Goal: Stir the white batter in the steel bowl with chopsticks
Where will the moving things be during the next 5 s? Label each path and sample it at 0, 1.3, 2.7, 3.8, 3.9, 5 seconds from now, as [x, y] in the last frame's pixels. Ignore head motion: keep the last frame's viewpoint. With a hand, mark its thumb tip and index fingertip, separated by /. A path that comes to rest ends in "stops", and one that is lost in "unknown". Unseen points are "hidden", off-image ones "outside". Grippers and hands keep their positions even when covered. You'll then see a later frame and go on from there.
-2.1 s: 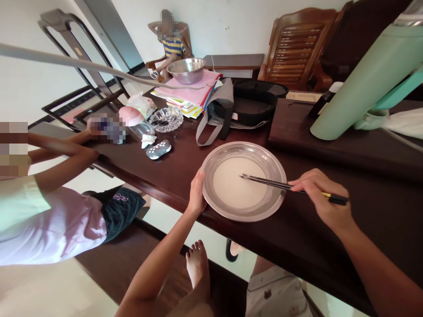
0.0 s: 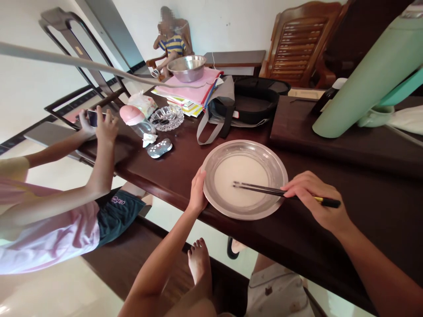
pair of black chopsticks with gold band: [287, 194] [288, 189] [298, 193] [281, 194] [294, 188] [292, 198]

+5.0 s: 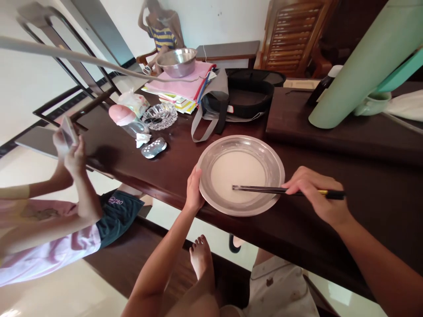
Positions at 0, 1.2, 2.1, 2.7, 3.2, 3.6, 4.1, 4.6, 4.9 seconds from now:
pair of black chopsticks with gold band: [288, 191] [296, 186] [287, 181] [282, 184] [293, 190] [281, 189] [290, 180] [278, 190] [282, 189]

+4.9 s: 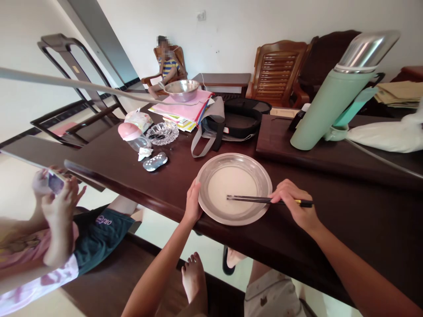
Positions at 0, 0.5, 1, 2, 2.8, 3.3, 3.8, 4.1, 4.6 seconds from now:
pair of black chopsticks with gold band: [270, 200] [277, 193] [268, 199] [266, 198] [286, 197] [280, 199] [272, 201] [283, 195] [276, 200]
right hand: [281, 192]/[274, 203] [284, 189]/[277, 200] [280, 192]/[274, 202] [281, 191]/[273, 202] [294, 185]/[286, 197] [288, 188]/[281, 202] [280, 193]/[274, 204] [288, 188]/[281, 200] [282, 192]/[277, 204]

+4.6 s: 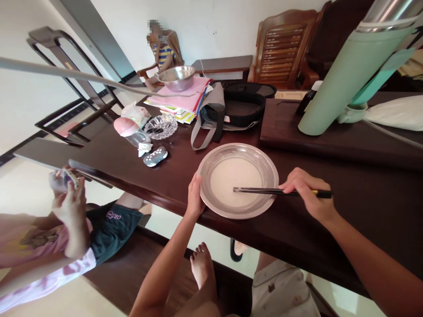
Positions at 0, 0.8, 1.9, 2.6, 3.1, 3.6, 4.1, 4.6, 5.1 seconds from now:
pair of black chopsticks with gold band: [282, 192] [284, 193] [284, 186] [271, 187] [277, 185] [290, 186] [289, 193] [279, 194] [271, 191]
right hand: [289, 183]/[283, 196] [291, 183]/[284, 196] [290, 181]/[282, 191] [283, 184]/[277, 192] [285, 183]/[279, 191] [294, 180]/[287, 192] [295, 180]/[288, 195] [287, 185]/[281, 197] [281, 187]/[276, 195]

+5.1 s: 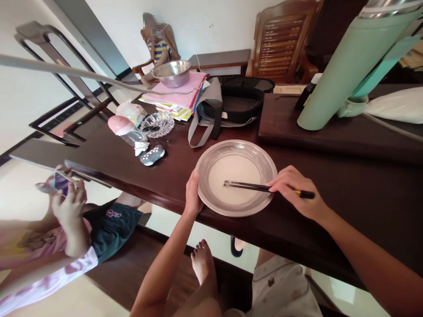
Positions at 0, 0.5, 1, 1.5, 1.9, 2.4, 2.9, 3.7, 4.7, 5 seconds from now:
pair of black chopsticks with gold band: [270, 188] [268, 185] [280, 179] [288, 181] [284, 183] [295, 185] [297, 188] [291, 181] [300, 184] [284, 181]
right hand: [280, 183]/[275, 193] [280, 184]/[273, 189] [289, 177]/[280, 186] [296, 175]/[285, 186] [296, 179]/[284, 189] [303, 174]/[293, 189] [303, 172]/[294, 187] [299, 170]/[285, 180] [304, 170]/[290, 181] [294, 174]/[281, 181]

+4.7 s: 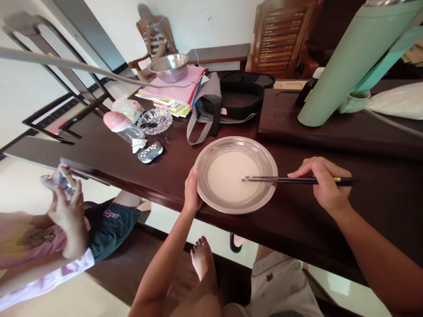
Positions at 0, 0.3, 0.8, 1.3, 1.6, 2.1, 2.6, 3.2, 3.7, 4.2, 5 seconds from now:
pair of black chopsticks with gold band: [300, 180] [284, 178] [294, 177] [293, 181] [275, 178] [281, 179] [291, 180] [289, 187] [277, 188] [270, 186] [287, 188]
right hand: [305, 166]/[290, 177] [294, 171]/[281, 178] [302, 167]/[288, 176] [299, 168]/[285, 178] [282, 176]/[273, 180] [288, 174]/[277, 181] [296, 172]/[283, 179] [293, 175]/[281, 185] [284, 180]/[274, 188] [278, 183]/[267, 185] [292, 177]/[281, 187]

